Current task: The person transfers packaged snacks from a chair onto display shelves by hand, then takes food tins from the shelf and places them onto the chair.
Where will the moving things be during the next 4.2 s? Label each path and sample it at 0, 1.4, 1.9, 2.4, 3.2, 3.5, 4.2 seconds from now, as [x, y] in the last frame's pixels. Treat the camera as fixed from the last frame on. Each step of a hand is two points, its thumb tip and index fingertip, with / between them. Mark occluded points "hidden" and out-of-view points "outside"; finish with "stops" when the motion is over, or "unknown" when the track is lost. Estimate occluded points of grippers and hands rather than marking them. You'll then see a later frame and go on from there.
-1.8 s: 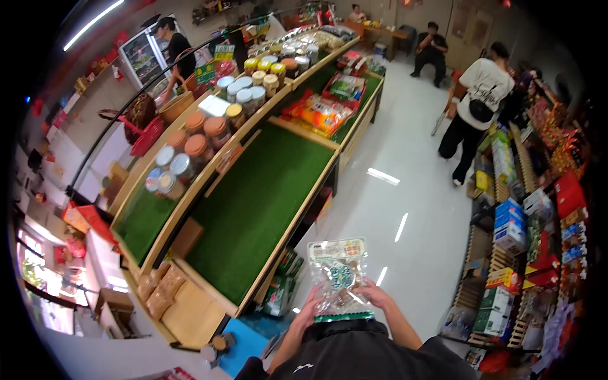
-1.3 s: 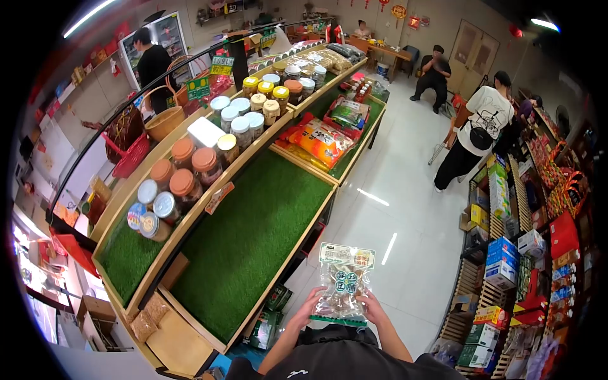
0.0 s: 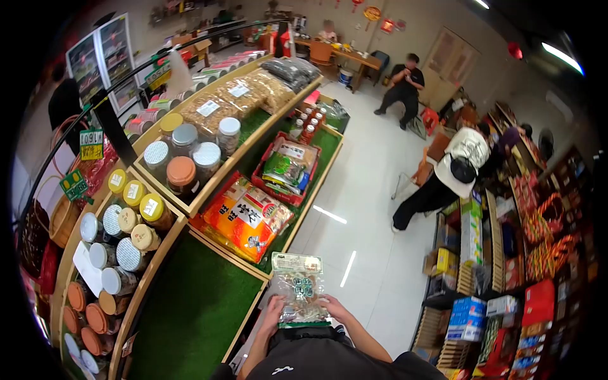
clear snack bag with green trim: [299, 290] [245, 208] [249, 220] [244, 217] stops
left hand: [283, 302]/[287, 298] [243, 235]/[243, 232] [284, 316]/[284, 318] [359, 361]/[358, 359] outside outside outside
right hand: [318, 301]/[318, 297] [271, 213]/[269, 220] [269, 226]/[269, 231] [295, 291]/[294, 288] [267, 367]/[264, 362] outside outside

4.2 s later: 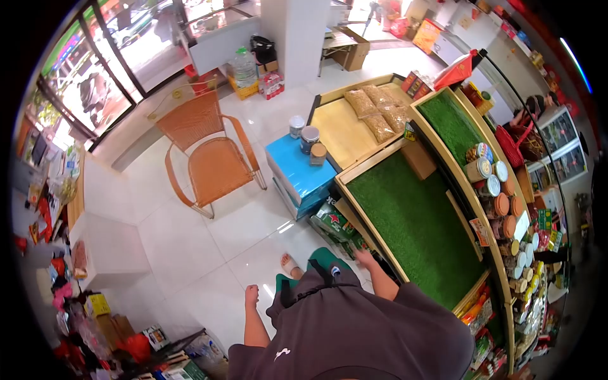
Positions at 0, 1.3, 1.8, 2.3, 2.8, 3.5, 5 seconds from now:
small jar with gold lid: [317, 154] [310, 165] [284, 183] [296, 231] [335, 325] [402, 342] [455, 339]
left hand: [257, 285]/[257, 285] [256, 185]/[256, 188] [278, 175]/[280, 178] [298, 225]/[297, 223] [339, 320]/[340, 314] [409, 338]/[401, 335] [453, 335]/[450, 332]
right hand: [354, 253]/[355, 255] [300, 163]/[315, 162] [285, 175]/[291, 185] [306, 230]/[304, 231] [333, 332]/[333, 326] [401, 347]/[396, 342] [458, 339]/[455, 336]

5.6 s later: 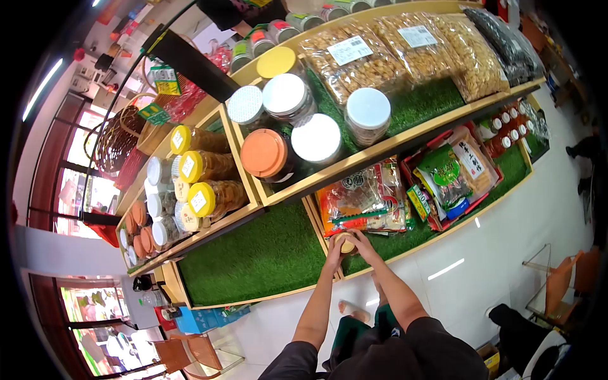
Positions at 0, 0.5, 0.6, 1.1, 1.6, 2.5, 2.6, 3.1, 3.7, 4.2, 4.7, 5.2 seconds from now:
small jar with gold lid: [346, 243] [347, 268] stops
dark jar with silver lid: [170, 315] [170, 315] [170, 315] [170, 315] [170, 315] [170, 315] [170, 315] [170, 315] [170, 315] [170, 314] [174, 314] [177, 338]
left hand: [342, 238]/[341, 234] [344, 261]/[339, 258] [344, 262]/[338, 260] [344, 276]/[340, 271] [307, 353]/[309, 351] [280, 377]/[286, 376] [273, 374]/[279, 373] [242, 365]/[247, 364] [220, 375]/[224, 374] [204, 365]/[208, 364] [182, 347]/[187, 346] [170, 338]/[177, 337]
right hand: [348, 236]/[348, 232] [350, 259]/[352, 251] [348, 261]/[351, 252] [352, 267]/[362, 256] [357, 295]/[372, 285] [254, 309]/[258, 298] [245, 310]/[249, 300] [226, 310]/[231, 307] [194, 331]/[198, 327] [167, 322]/[163, 309] [169, 322]/[168, 309] [169, 345]/[170, 335]

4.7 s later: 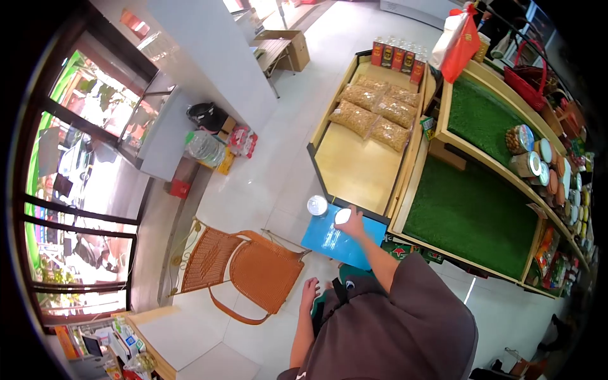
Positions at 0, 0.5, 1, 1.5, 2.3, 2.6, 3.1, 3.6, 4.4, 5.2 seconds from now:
dark jar with silver lid: [344, 218] [341, 265] [348, 298] [413, 330] [456, 354] [485, 341] [508, 328] [527, 326] [545, 296] [536, 283]
left hand: [315, 280]/[316, 279] [327, 259]/[340, 262] [346, 289]/[357, 296] [422, 329]/[416, 333] [474, 352]/[464, 347] [498, 338]/[491, 329] [519, 325]/[513, 316] [536, 325]/[532, 316] [553, 298]/[550, 289] [543, 284]/[536, 278]
right hand: [335, 227]/[351, 206] [333, 278]/[355, 260] [348, 312]/[364, 294] [412, 351]/[430, 331] [466, 363]/[463, 354] [496, 348]/[492, 339] [518, 333]/[513, 324] [535, 331]/[532, 323] [550, 297]/[548, 293] [544, 282]/[540, 277]

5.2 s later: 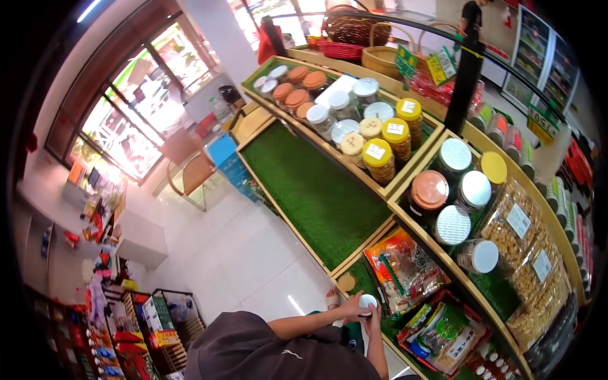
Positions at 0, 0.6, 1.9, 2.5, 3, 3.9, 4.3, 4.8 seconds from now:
left hand: [369, 311]/[361, 290] [369, 308]/[363, 287] [226, 268]/[231, 270] [214, 219]/[216, 221] [208, 212]/[210, 216] [189, 169]/[192, 173] [192, 159]/[195, 163] [200, 151]/[203, 154]
right hand: [371, 305]/[375, 299] [377, 297]/[378, 292] [298, 276]/[305, 279] [262, 201]/[263, 203] [273, 196]/[280, 202] [212, 135]/[220, 138] [212, 129]/[223, 124] [213, 130]/[219, 128]

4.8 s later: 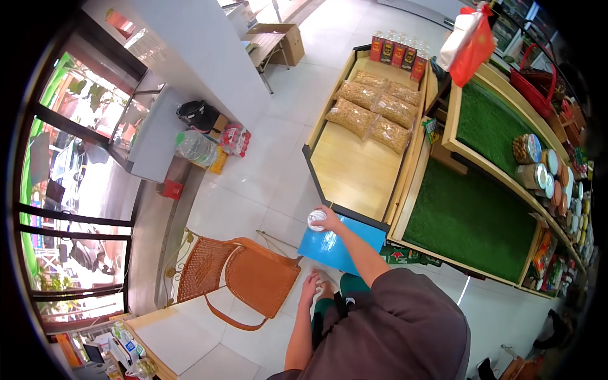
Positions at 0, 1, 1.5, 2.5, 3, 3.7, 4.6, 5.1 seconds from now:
clear jar with silver lid: [317, 220] [360, 306] [401, 338] [471, 321] [483, 314] [502, 337] [538, 301] [537, 285]
left hand: [317, 277]/[318, 274] [356, 306]/[351, 293] [411, 338]/[402, 334] [480, 319]/[472, 318] [494, 313]/[485, 310] [514, 338]/[508, 331] [545, 299]/[539, 296] [539, 288]/[538, 282]
right hand: [312, 223]/[314, 209] [365, 312]/[369, 303] [416, 349]/[408, 341] [484, 330]/[476, 325] [497, 323]/[487, 320] [508, 343]/[503, 337] [547, 303]/[543, 300] [545, 286]/[543, 283]

